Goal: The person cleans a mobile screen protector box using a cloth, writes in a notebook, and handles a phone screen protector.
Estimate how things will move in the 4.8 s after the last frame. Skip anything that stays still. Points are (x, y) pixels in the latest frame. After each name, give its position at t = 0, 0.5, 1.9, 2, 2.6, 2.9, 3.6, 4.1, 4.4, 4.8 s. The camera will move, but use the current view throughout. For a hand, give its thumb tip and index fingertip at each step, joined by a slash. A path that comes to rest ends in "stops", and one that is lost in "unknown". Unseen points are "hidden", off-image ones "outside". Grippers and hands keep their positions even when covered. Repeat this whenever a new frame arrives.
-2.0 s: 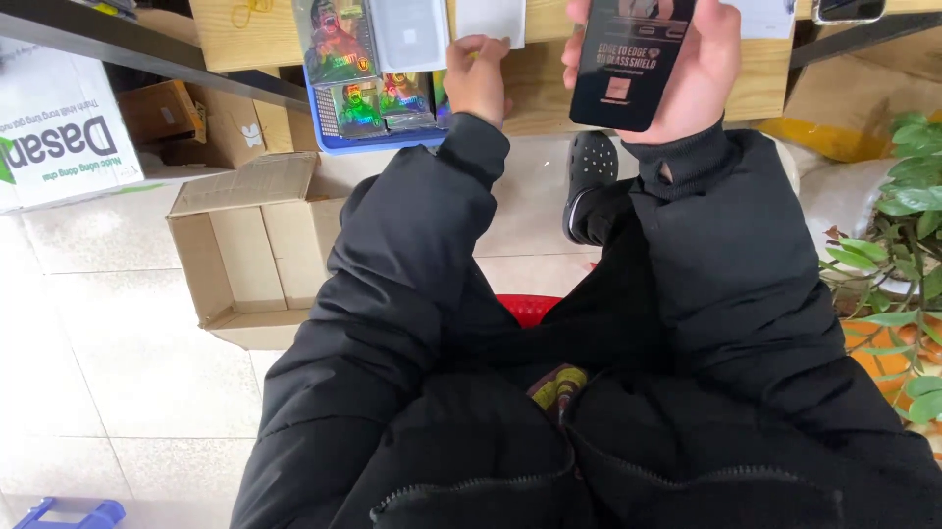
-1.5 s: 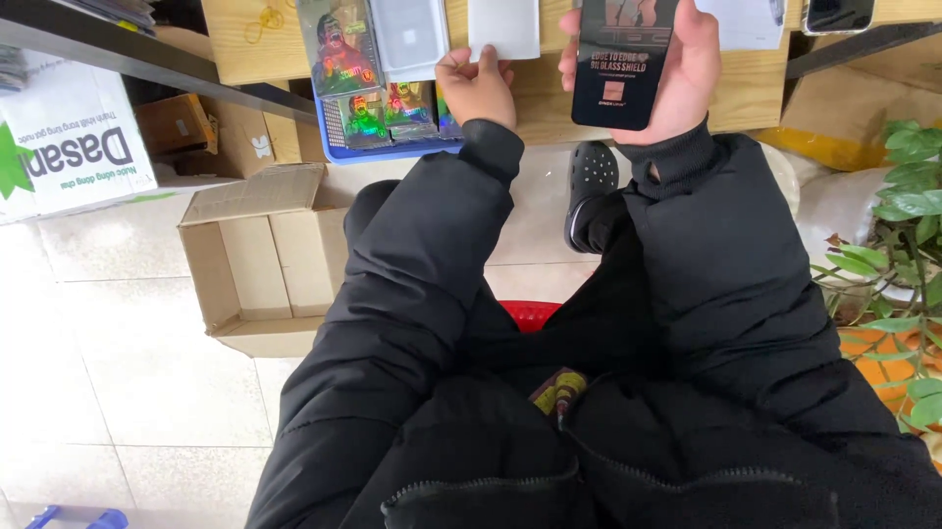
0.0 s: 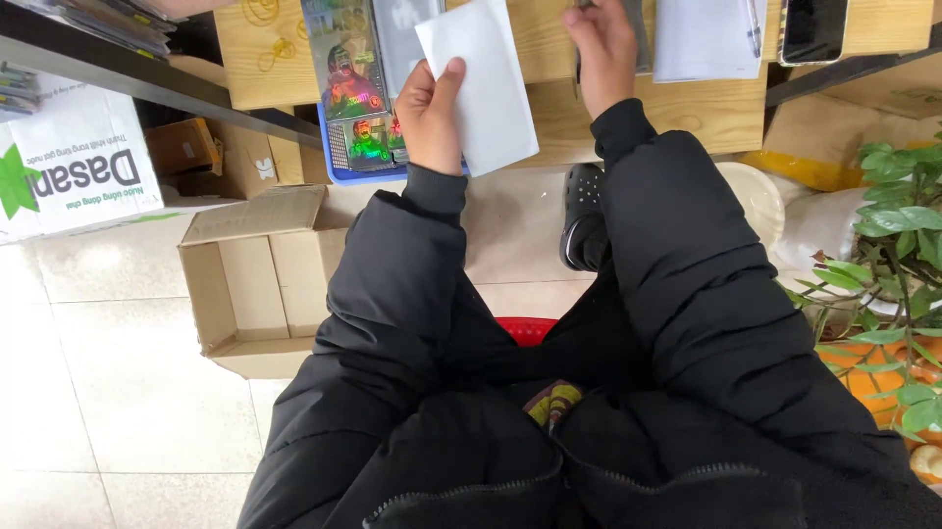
black glass screen protector: hidden hidden (580, 66) (599, 69) (612, 89) (598, 92) (605, 102) (612, 107) (691, 82) (659, 81)
white protective sleeve: (480, 85) (490, 87) (461, 81) (473, 88) (492, 94) (499, 98) (516, 115) (523, 114) (537, 103) (560, 145)
left hand: (455, 63)/(463, 67) (466, 66)/(471, 78) (448, 60)/(442, 73) (458, 64)/(448, 72) (472, 68)/(473, 74) (479, 71)/(478, 81) (507, 85)/(470, 40) (510, 85)/(505, 82) (524, 96)/(518, 99) (563, 153)/(536, 151)
right hand: (570, 14)/(568, 2) outside (621, 38)/(541, 50) (657, 44)/(578, 49) (662, 93)/(549, 64) (620, 108)/(581, 38) (663, 82)/(571, 48) (660, 66)/(604, 82) (774, 49)/(658, 26) (736, 59)/(634, 42)

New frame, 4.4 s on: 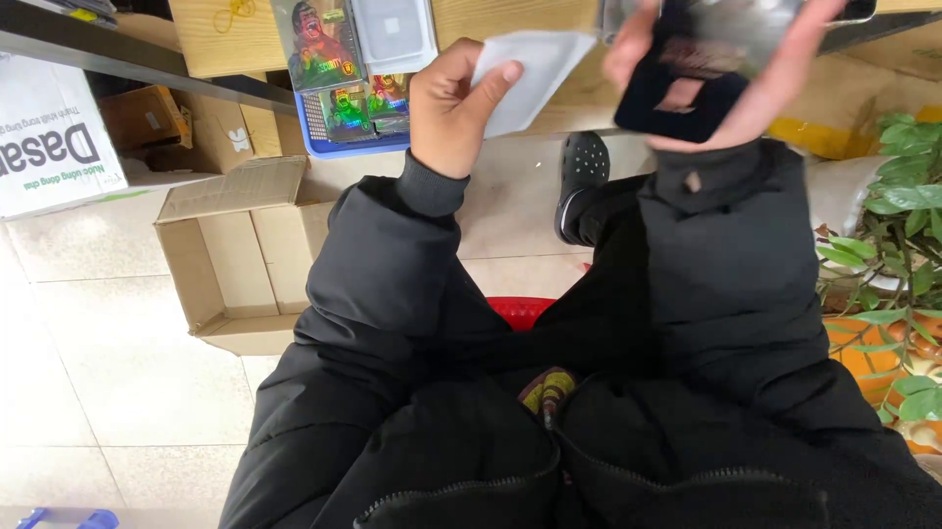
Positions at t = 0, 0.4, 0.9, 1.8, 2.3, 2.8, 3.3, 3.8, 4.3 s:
black glass screen protector: (709, 53) (671, 50) (621, 53) (543, 27) hidden hidden hidden hidden hidden
white protective sleeve: (530, 76) (557, 127) (564, 148) (535, 114) (531, 108) (493, 73) (506, 20) (503, 14) (509, 13)
white protective sleeve: (391, 26) (391, 26) (391, 26) (391, 26) (391, 26) (391, 26) (391, 26) (375, 69) (440, 95)
left hand: (515, 67)/(509, 69) (559, 134)/(529, 131) (559, 119)/(560, 126) (524, 73)/(532, 68) (521, 68)/(526, 71) (461, 10)/(470, 30) (433, 44)/(426, 59) (406, 42)/(413, 73) (469, 77)/(471, 75)
right hand: (814, 14)/outside (764, 25)/(644, 2) (697, 22)/(605, 2) (581, 38)/(551, 8) (559, 56)/(553, 41) (519, 107)/(507, 80) (525, 19)/(518, 13) (539, 5)/(548, 5) (477, 65)/(489, 90)

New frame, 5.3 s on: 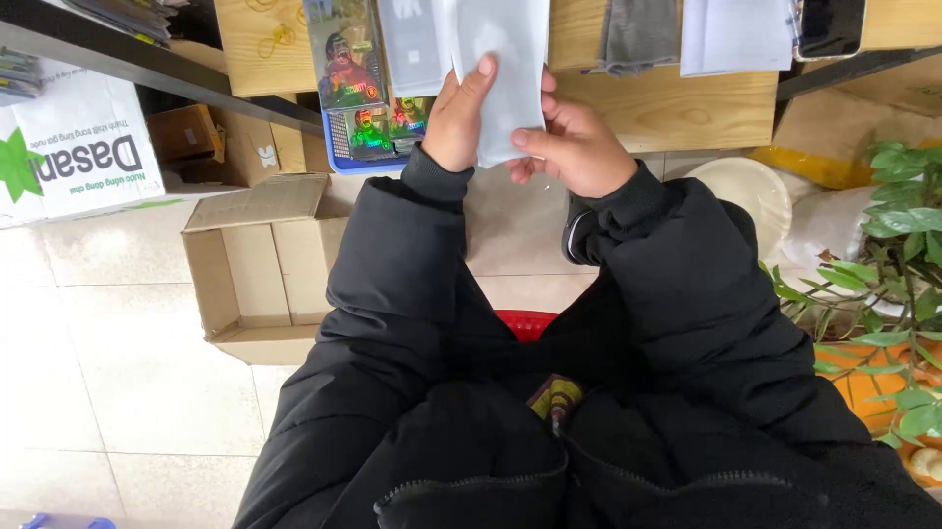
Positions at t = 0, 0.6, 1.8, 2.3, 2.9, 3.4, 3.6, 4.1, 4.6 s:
white protective sleeve: (500, 76) (506, 82) (566, 138) (441, 59) (425, 51) stops
black glass screen protector: hidden hidden (611, 55) (609, 78) (607, 101) (564, 122) (548, 113) (543, 108) (484, 58)
left hand: (490, 59)/(536, 67) (509, 82)/(521, 72) (556, 159)/(568, 149) (435, 60)/(407, 12) (513, 65)/(540, 86) (515, 87)/(607, 108) (500, 82)/(586, 102) (495, 79)/(581, 92) (442, 66)/(447, 10)
right hand: (514, 138)/(506, 123) (568, 77)/(559, 72) (648, 81)/(614, 3) unknown

